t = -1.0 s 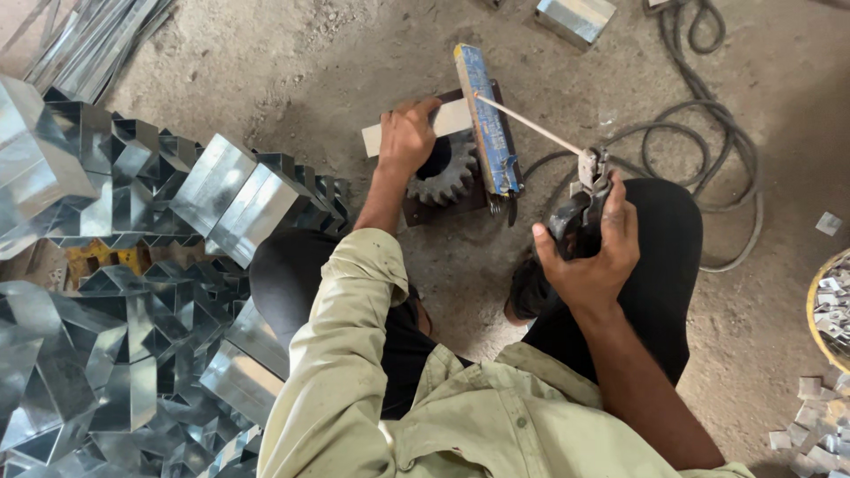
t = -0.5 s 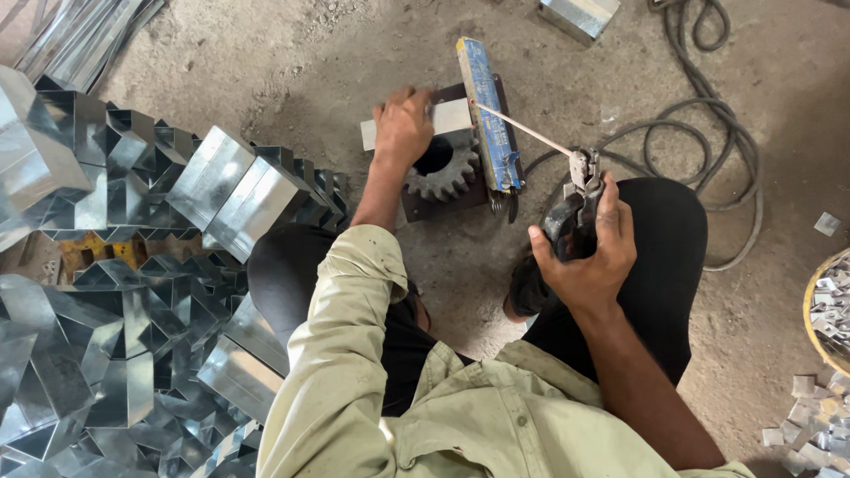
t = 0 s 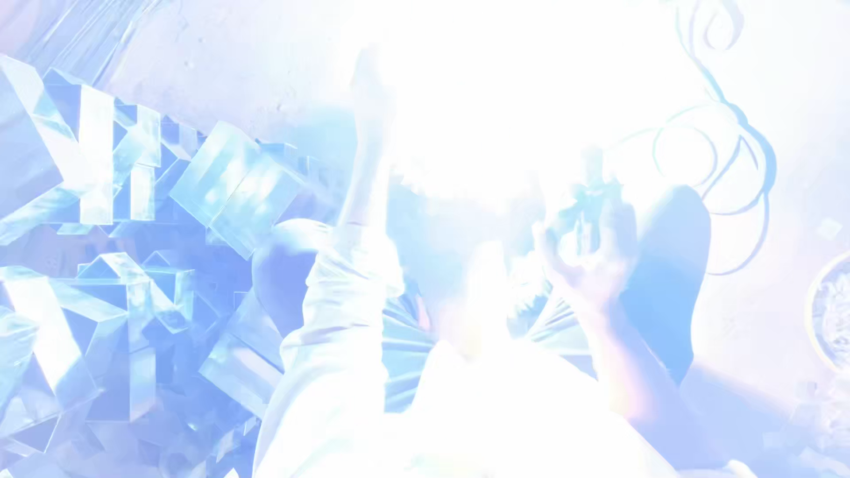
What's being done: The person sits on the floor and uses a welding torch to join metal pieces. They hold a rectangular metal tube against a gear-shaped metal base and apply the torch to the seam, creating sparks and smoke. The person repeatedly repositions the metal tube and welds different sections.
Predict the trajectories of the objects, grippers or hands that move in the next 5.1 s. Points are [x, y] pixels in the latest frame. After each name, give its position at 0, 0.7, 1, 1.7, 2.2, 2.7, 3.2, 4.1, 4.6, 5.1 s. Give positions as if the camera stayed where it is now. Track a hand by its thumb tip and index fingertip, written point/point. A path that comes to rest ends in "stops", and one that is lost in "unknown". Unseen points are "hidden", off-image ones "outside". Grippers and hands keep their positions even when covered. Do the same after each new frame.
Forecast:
welding electrode holder with rod: [587, 199] [580, 197] [582, 196] [592, 199] [590, 199] [586, 199] [589, 194] [591, 194] [608, 199] [624, 203]
rectangular sheet-metal tube: [420, 127] [423, 125] [423, 125] [423, 125] [418, 93] [425, 103] [429, 99] [433, 99] [426, 100] [416, 96]
left hand: [394, 51]/[393, 38] [395, 53]/[397, 40] [396, 54]/[398, 44] [429, 99]/[404, 57] [419, 87]/[412, 82] [425, 100]/[417, 112] [387, 76]/[390, 86] [390, 76]/[392, 92] [390, 98]/[397, 108] [401, 93]/[399, 89]
right hand: [540, 226]/[615, 172] [538, 223]/[611, 168] [537, 223]/[609, 167] [544, 223]/[623, 174] [542, 225]/[617, 174] [541, 226]/[615, 173] [548, 224]/[617, 171] [544, 221]/[619, 168] [556, 220]/[639, 173] [560, 222]/[654, 183]

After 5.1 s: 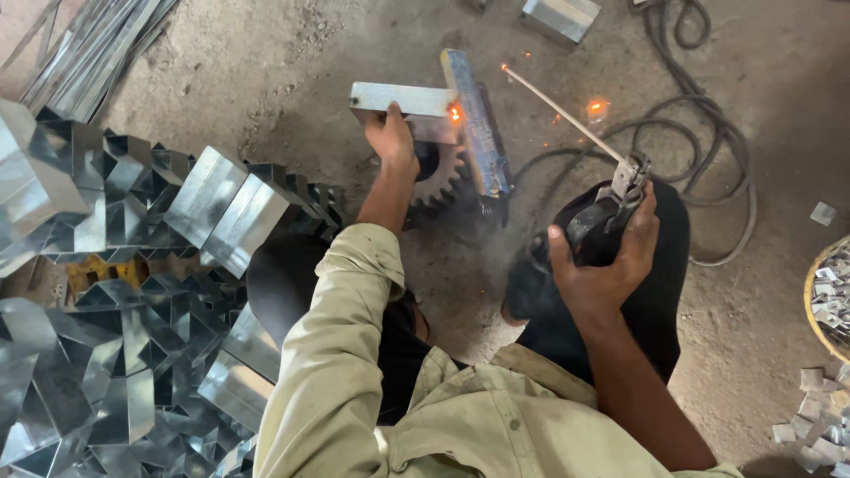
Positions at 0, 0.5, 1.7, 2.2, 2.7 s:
welding electrode holder with rod: [615, 206] [630, 202] [580, 183] [578, 201] [573, 204]
rectangular sheet-metal tube: [405, 106] [447, 7] stops
rectangular sheet-metal tube: [247, 224] [247, 224] [226, 240] [309, 138] [395, 145]
right hand: [553, 227]/[644, 185] [560, 222]/[658, 183] [523, 214]/[606, 165] [525, 224]/[603, 176] [523, 230]/[601, 178]

